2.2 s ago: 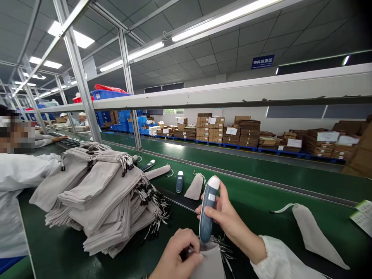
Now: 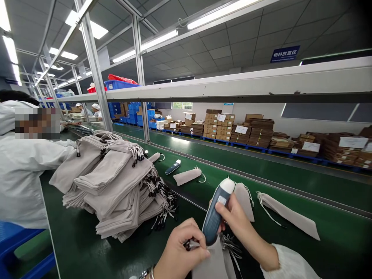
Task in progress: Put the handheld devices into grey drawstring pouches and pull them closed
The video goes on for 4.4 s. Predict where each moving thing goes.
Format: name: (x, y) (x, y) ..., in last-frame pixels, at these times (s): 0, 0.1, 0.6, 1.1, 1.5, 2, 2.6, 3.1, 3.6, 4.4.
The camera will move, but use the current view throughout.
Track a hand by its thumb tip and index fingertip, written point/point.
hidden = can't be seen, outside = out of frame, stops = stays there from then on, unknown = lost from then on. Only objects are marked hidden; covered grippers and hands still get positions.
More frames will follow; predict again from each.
blue and white handheld device: (216, 211) (211, 219) hidden hidden hidden hidden hidden hidden hidden hidden
blue and white handheld device: (173, 167) (173, 167) (173, 167) (173, 167) (173, 167) (196, 177) (210, 180) (231, 226) (223, 235) hidden
grey drawstring pouch: (210, 262) (207, 263) (184, 253) (200, 256) (265, 214) (278, 206) stops
grey drawstring pouch: hidden hidden (218, 261) (218, 261) (218, 261) (218, 261) (218, 261) (229, 276) (228, 274) (254, 244)
left hand: (213, 251)/(203, 255) (213, 251)/(202, 253) (186, 222)/(178, 231) (154, 211)/(158, 221) (200, 246)/(208, 243) (197, 245)/(207, 240) (200, 236)/(205, 248) (229, 271)/(218, 270) (221, 254)/(214, 258) (197, 222)/(196, 215)
right hand: (213, 199)/(215, 196) (210, 214)/(209, 211) (217, 239)/(204, 217) (228, 248)/(241, 276) (269, 180)/(262, 170) (197, 181)/(201, 176) (208, 178)/(207, 178) (227, 233)/(222, 205) (226, 234)/(215, 238) (287, 187)/(286, 190)

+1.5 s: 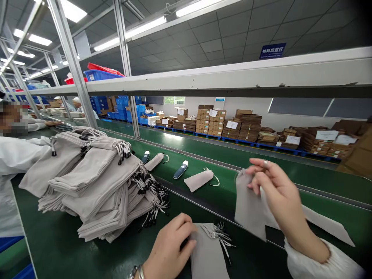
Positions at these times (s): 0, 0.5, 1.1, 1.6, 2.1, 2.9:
blue and white handheld device: (181, 170) (187, 172) (200, 175) (218, 220) (210, 230) hidden
grey drawstring pouch: (250, 205) (261, 197) stops
grey drawstring pouch: (208, 253) (208, 253) (208, 253) (217, 266) (215, 265) (240, 234)
left hand: (190, 240)/(198, 237) (188, 238)/(197, 233) (190, 230)/(195, 241) (216, 261)/(206, 262) (209, 247)/(203, 250) (187, 217)/(185, 210)
right hand: (255, 172)/(249, 163) (188, 176)/(192, 172) (199, 173)/(198, 172) (215, 225)/(211, 198) (214, 227)/(204, 232) (271, 178)/(270, 180)

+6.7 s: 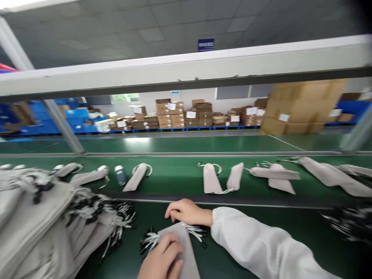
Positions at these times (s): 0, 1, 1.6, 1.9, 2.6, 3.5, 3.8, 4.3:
blue and white handheld device: (120, 175) (120, 175) (120, 175) (120, 175) (120, 175) (158, 179) (160, 183) hidden
grey drawstring pouch: (183, 252) (183, 252) (183, 252) (183, 252) (183, 252) (183, 252) (176, 256) (165, 260)
left hand: (176, 259)/(183, 257) (172, 271)/(180, 262) (173, 270)/(181, 262) (172, 271)/(180, 263) (172, 270)/(180, 262) (155, 241)/(160, 249) (162, 245)/(160, 259) (155, 249)/(147, 260)
right hand: (172, 214)/(165, 219) (171, 216)/(166, 223) (171, 216)/(166, 223) (172, 217)/(166, 223) (171, 217)/(166, 223) (167, 182)/(168, 176) (167, 179)/(170, 175) (170, 244)/(173, 252)

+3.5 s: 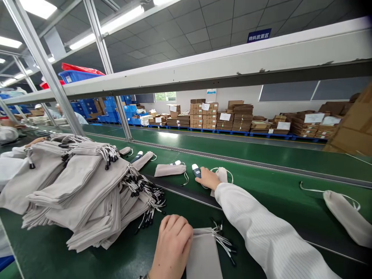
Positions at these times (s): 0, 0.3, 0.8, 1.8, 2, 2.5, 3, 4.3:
blue and white handheld device: (197, 172) (206, 176) hidden hidden hidden hidden hidden hidden
blue and white handheld device: (177, 164) (177, 164) (177, 164) (177, 164) (194, 168) (213, 209) (223, 211) hidden
grey drawstring pouch: (203, 256) (206, 255) (199, 255) (228, 165) (228, 165) (228, 165) (228, 165) hidden
grey drawstring pouch: hidden hidden hidden (206, 257) (206, 257) (203, 266) (203, 267) (242, 207)
left hand: (186, 231)/(191, 241) (195, 238)/(192, 250) (195, 239)/(183, 246) (190, 239)/(198, 241) (190, 236)/(195, 248) (203, 247)/(196, 253) (206, 252)/(198, 256) (198, 235)/(202, 223)
right hand: (198, 178)/(200, 172) (201, 176)/(203, 172) (207, 241)/(208, 250) (197, 168)/(201, 168) (201, 164)/(206, 168) (227, 184)/(224, 180) (237, 191)/(230, 186) (268, 161)/(262, 168)

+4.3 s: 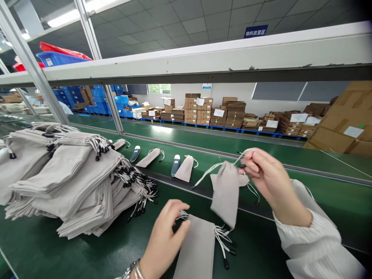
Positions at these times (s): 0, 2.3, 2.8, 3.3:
grey drawstring pouch: (196, 248) (170, 263) (202, 231) hidden
left hand: (187, 220)/(190, 210) (189, 238)/(178, 234) (171, 215)/(172, 212) (192, 235)/(189, 228)

